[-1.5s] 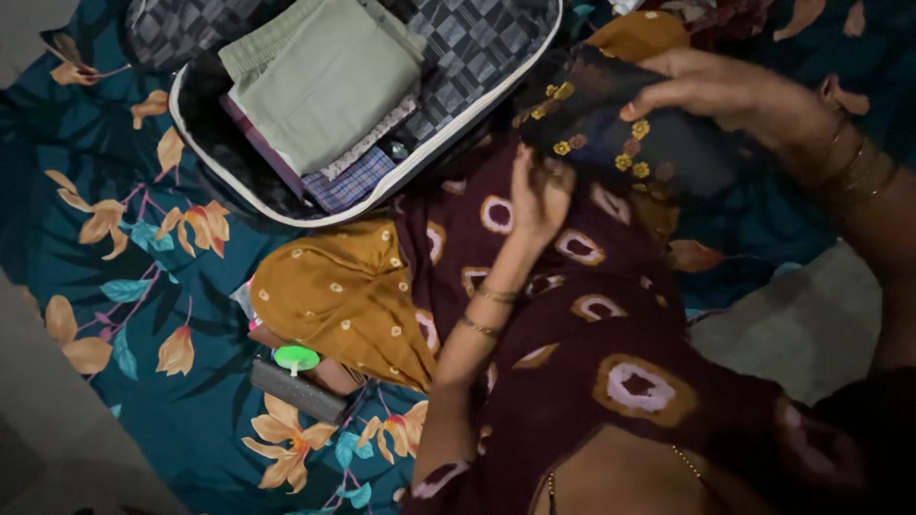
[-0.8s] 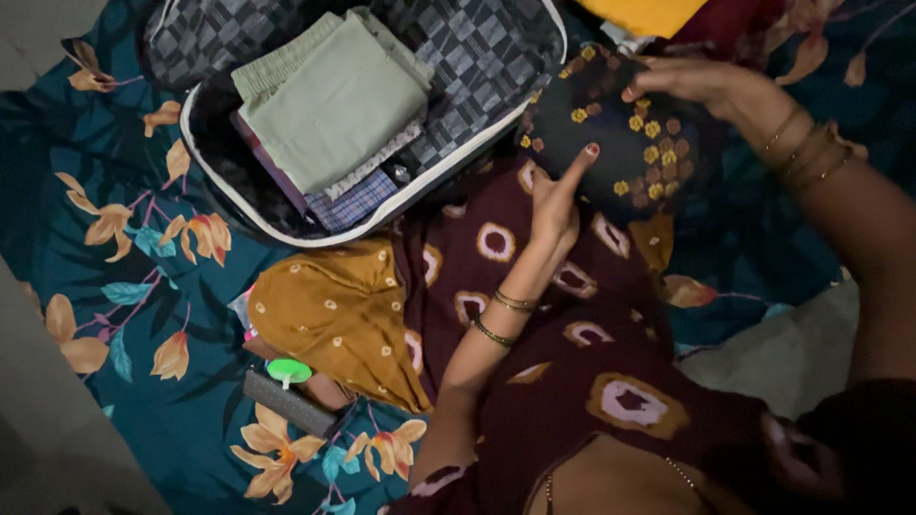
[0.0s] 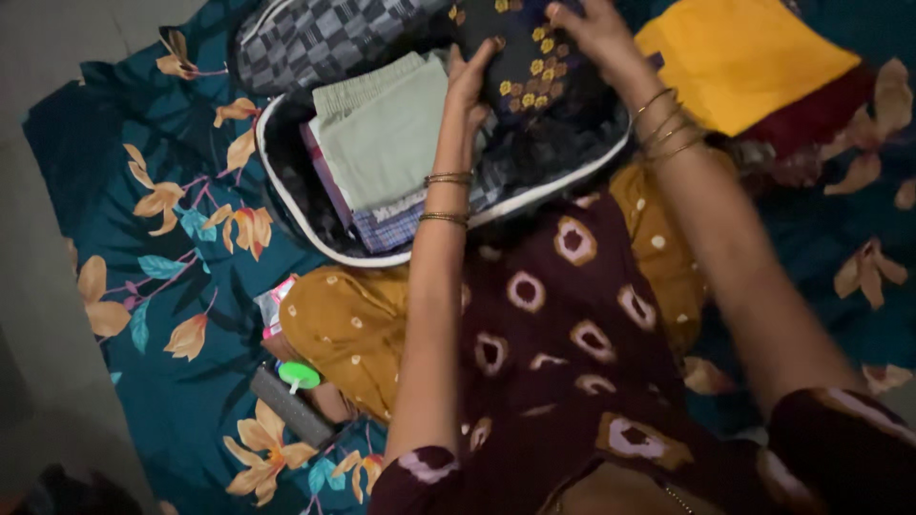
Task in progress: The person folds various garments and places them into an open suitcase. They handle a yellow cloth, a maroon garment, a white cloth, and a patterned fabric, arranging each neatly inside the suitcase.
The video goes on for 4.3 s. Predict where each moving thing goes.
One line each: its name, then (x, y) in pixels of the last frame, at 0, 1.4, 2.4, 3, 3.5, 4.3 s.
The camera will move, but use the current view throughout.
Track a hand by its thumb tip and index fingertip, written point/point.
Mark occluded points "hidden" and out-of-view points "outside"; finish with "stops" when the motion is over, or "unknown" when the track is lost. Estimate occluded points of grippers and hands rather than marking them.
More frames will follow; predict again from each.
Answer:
black cloth with gold flowers: (532, 60) (516, 64) (512, 72) stops
left hand: (500, 42)/(477, 28) (501, 114)/(488, 59) (464, 158)/(478, 125) (513, 101)/(504, 60) (515, 131)/(503, 93) (491, 138)/(485, 114)
right hand: (554, 14)/(556, 4) (495, 122)/(493, 74) (530, 155)/(517, 147) (507, 70)/(506, 33) (656, 37)/(654, 27) (671, 94)/(674, 96)

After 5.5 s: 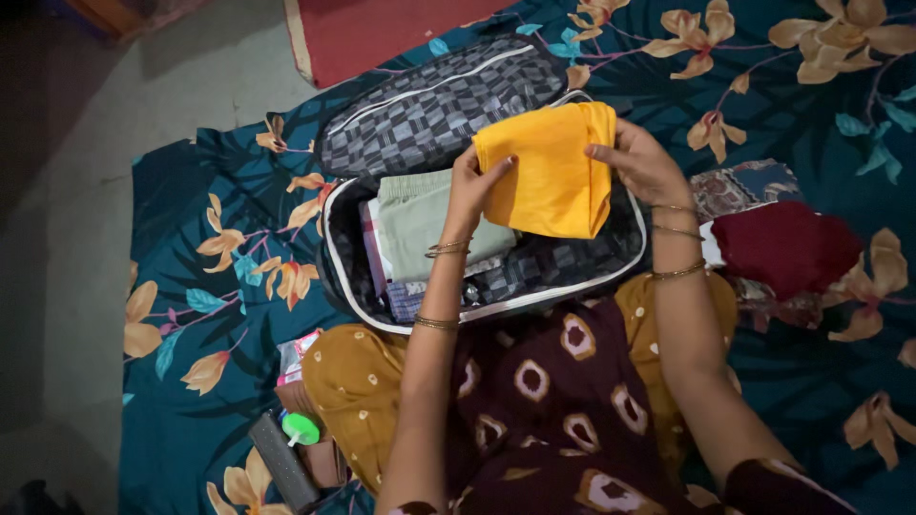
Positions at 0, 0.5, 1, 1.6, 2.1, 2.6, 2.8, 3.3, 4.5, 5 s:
yellow cloth: (548, 169) (555, 146) (551, 154) (548, 160) (552, 154) (554, 154) (553, 156) (573, 151) stops
maroon garment: (784, 246) (784, 246) (784, 246) (784, 246) (784, 246) (784, 246) (784, 246) (784, 246) (826, 216) (911, 241)
left hand: (513, 161)/(509, 145) (507, 158)/(499, 138) (518, 160)/(485, 134) (537, 176)/(491, 142) (545, 201)/(529, 148) (544, 204)/(532, 149) (544, 196)/(536, 146) (523, 197)/(537, 177) (765, 197)/(755, 187) (859, 239)/(876, 244)
right hand: (593, 148)/(582, 126) (608, 134)/(605, 112) (578, 160)/(595, 97) (570, 158)/(590, 116) (544, 203)/(540, 148) (545, 206)/(542, 152) (546, 203)/(543, 150) (632, 170)/(634, 153) (823, 247)/(841, 235) (885, 253)/(871, 241)

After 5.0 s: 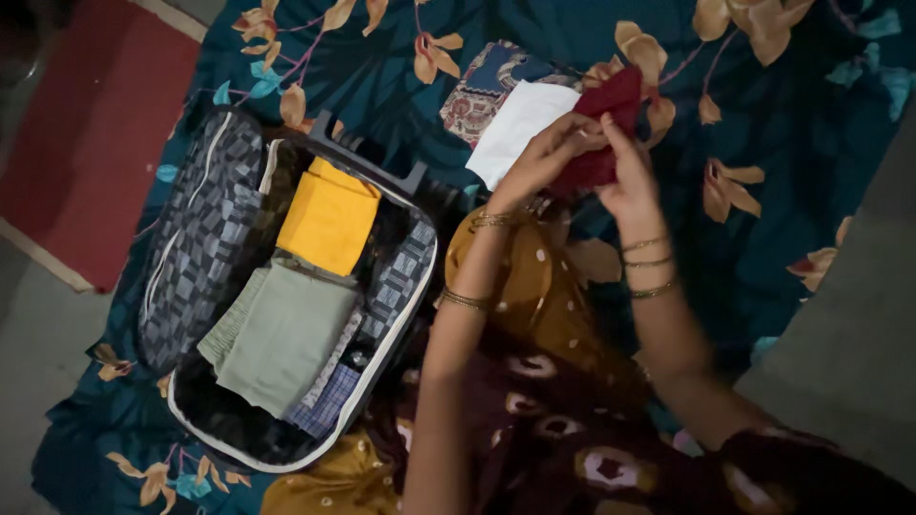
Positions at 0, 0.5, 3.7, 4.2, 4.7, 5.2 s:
maroon garment: (601, 129) (633, 82) (107, 347) (191, 439) (383, 483) (412, 491)
left hand: (579, 133)/(594, 125) (475, 160)/(490, 143) outside outside outside outside/(275, 510)
right hand: (612, 118)/(598, 109) (665, 62)/(643, 18) (113, 321)/(91, 291) (244, 365)/(238, 349) (470, 481)/(432, 499) outside

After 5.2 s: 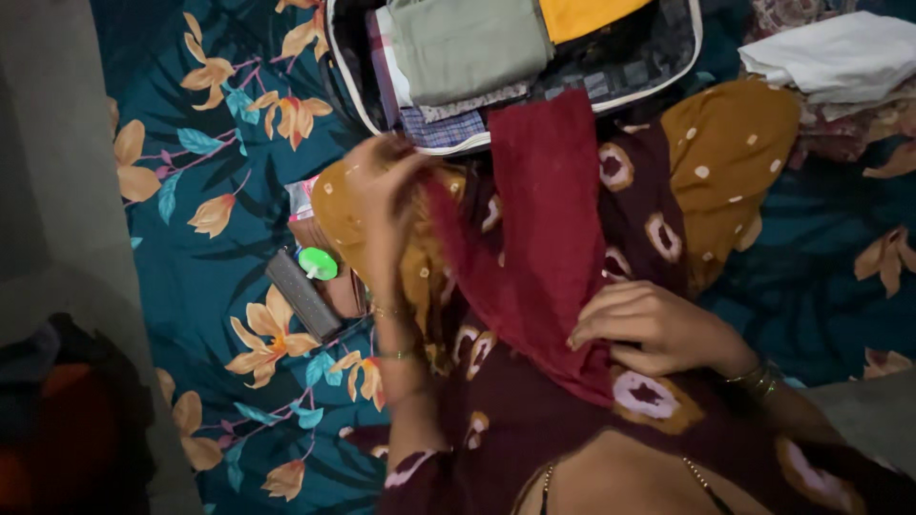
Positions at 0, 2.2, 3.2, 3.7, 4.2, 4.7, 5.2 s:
maroon garment: (544, 243) outside outside outside outside outside (496, 61)
left hand: (416, 188)/(424, 158) outside outside outside (415, 28)/outside (454, 35)/outside (469, 101)/(497, 75)

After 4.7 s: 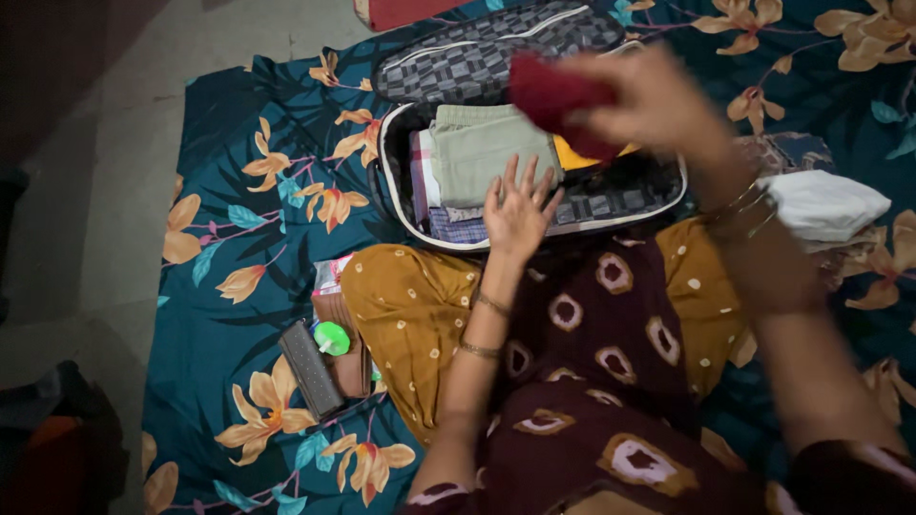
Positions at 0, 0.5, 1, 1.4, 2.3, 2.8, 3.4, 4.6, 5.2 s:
maroon garment: (561, 100) (530, 206) (547, 228) (555, 227) (560, 212) (556, 204) (546, 206) (539, 210) (563, 173)
left hand: (496, 182)/(518, 158) (500, 230)/(526, 213) (514, 209)/(562, 193) (517, 199)/(569, 184) (474, 217)/(514, 201) (466, 208)/(520, 191) (499, 212)/(533, 193) (512, 245)/(539, 232) (504, 184)/(544, 169)
right hand: (577, 121)/(555, 76) (530, 238)/(509, 194) (582, 192)/(585, 159) (579, 188)/(588, 163) (626, 157)/(621, 155) (600, 170)/(609, 144) (568, 181)/(558, 157) (491, 278)/(500, 207) (583, 135)/(564, 135)

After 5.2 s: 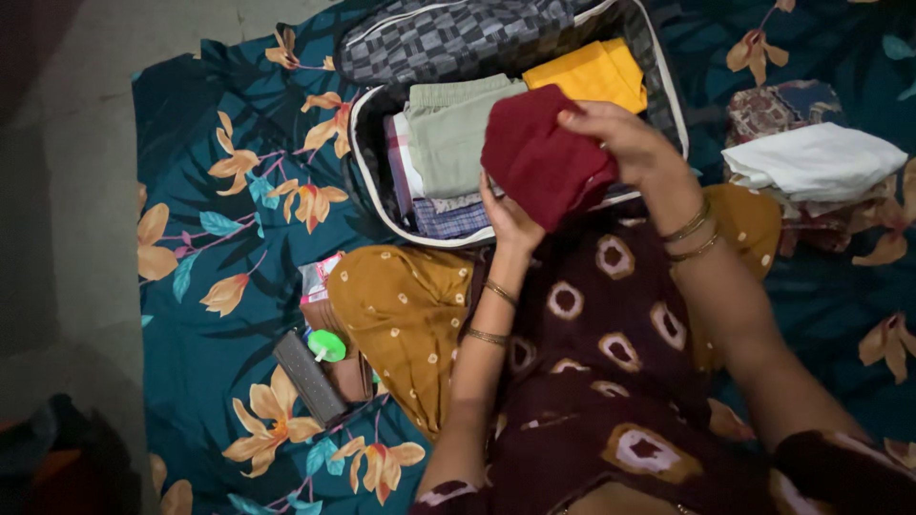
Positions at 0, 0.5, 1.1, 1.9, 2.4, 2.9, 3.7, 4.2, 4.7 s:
maroon garment: (547, 154) (594, 40) (579, 58) (585, 72) (573, 77) (570, 78) (566, 74) (567, 78) (592, 69)
left hand: (484, 170)/(526, 147) (554, 50)/(558, 42) (545, 61)/(550, 59) (554, 71)/(531, 49) (570, 71)/(553, 41) (564, 79)/(555, 48) (572, 94)/(555, 60) (574, 92)/(556, 64) (576, 81)/(566, 52)
right hand: (565, 116)/(544, 114) (629, 3)/outside (603, 32)/outside (552, 103)/(558, 47) (573, 62)/(575, 37) (571, 66)/(580, 34) (564, 110)/(588, 52) (563, 101)/(590, 53) (596, 102)/(607, 66)

